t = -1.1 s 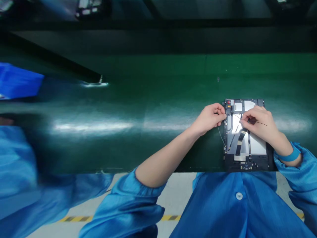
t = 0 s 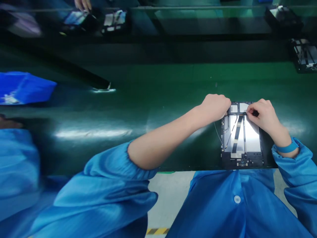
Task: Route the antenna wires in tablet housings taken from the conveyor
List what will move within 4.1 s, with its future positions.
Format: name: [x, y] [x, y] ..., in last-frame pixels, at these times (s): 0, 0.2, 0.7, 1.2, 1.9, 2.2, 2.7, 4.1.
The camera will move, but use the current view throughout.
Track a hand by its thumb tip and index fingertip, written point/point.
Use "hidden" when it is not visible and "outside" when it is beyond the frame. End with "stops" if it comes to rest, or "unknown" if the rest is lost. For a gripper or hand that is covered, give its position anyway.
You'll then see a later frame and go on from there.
thin black antenna wire: [245, 113] [244, 114] [248, 114] [250, 114] [253, 114] [255, 112] [252, 112] [237, 115]
left hand: [224, 110]/[223, 111] [234, 119]/[231, 119] [232, 121]/[232, 119] [239, 119]/[240, 118] [247, 112]/[249, 116] [256, 114]/[257, 114] [250, 109]/[249, 111] [213, 130]/[214, 110]
right hand: [250, 111]/[248, 113] [249, 117]/[248, 119] [255, 116]/[258, 113] [255, 116]/[258, 114] [258, 115]/[262, 111] [257, 111]/[262, 109] [252, 113]/[255, 108] [228, 136]/[226, 135]

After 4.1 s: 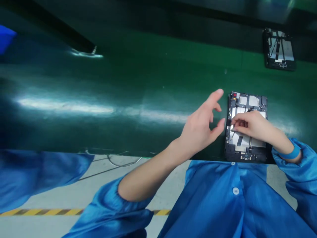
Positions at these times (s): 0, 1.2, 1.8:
thin white antenna wire: [230, 126] [227, 120] [226, 115]
left hand: [222, 120]/[226, 99] [228, 125]/[224, 113] [227, 120]/[224, 110]
right hand: [233, 129]/[231, 128] [228, 115]/[225, 116] [229, 109]/[226, 110]

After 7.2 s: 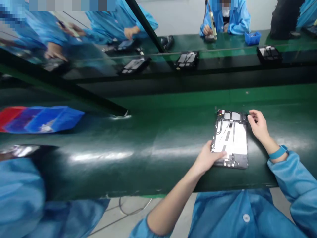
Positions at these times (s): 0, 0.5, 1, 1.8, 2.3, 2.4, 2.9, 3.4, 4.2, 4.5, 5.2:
open black tablet housing: [231, 139] [238, 155] stops
thin black antenna wire: hidden [238, 123] [228, 125] [233, 132] [233, 139] [233, 140] [233, 140] [235, 140] [236, 141] [236, 142] [241, 136]
left hand: [225, 150]/[220, 142] [224, 158]/[224, 159] [230, 148]/[232, 150] [216, 143]/[217, 139] [221, 140]/[220, 138] [221, 141]/[220, 138] [220, 140]/[220, 138] [220, 134]/[219, 138] [220, 134]/[219, 139] [221, 134]/[220, 137] [232, 143]/[230, 140]
right hand: [248, 117]/[248, 114] [241, 122]/[241, 124] [228, 123]/[230, 125] [237, 131]/[236, 132] [236, 140]/[235, 143] [235, 141]/[234, 144] [235, 141]/[232, 143] [237, 142]/[233, 142] [239, 144]/[237, 141] [239, 145]/[238, 142] [246, 138]/[246, 138]

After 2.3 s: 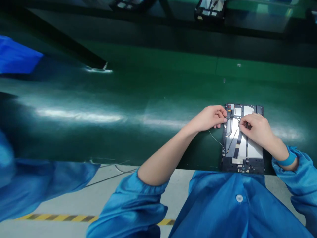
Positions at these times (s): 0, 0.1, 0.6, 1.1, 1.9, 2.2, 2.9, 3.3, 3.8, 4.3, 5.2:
thin black antenna wire: [240, 122] [239, 123] [240, 123] [243, 124] [244, 124] [245, 126] [250, 121] [253, 119] [254, 119] [258, 120] [260, 116]
left hand: [226, 121]/[225, 118] [226, 121]/[225, 118] [224, 120]/[225, 118] [225, 114]/[224, 118] [226, 114]/[223, 119] [227, 113]/[224, 117] [237, 126]/[235, 122] [236, 128]/[235, 124] [238, 129]/[237, 130] [251, 118]/[252, 121] [258, 115]/[255, 117]
right hand: [243, 123]/[241, 126] [242, 124]/[240, 127] [242, 124]/[239, 126] [244, 126]/[240, 125] [246, 128]/[245, 125] [246, 129]/[246, 126] [255, 123]/[255, 123] [258, 119]/[264, 117] [259, 122]/[264, 118] [260, 122]/[268, 117] [260, 113]/[266, 112]

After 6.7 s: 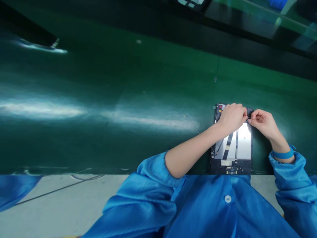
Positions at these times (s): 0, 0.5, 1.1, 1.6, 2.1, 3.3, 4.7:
thin black antenna wire: [247, 120] [238, 119] [239, 122] hidden hidden hidden hidden
thin white antenna wire: [196, 127] [196, 127] [218, 142] [213, 134] [214, 139] [213, 131] [215, 123]
left hand: [244, 116]/[243, 119] [225, 118]/[225, 117] [215, 141]/[218, 138] [215, 145]/[210, 129] [215, 148]/[211, 132] [214, 139]/[211, 129] [214, 122]/[210, 115]
right hand: [248, 121]/[253, 120] [247, 120]/[250, 119] [217, 146]/[218, 148] [218, 135]/[217, 138] [217, 132]/[215, 136] [218, 121]/[215, 126] [223, 117]/[219, 113]

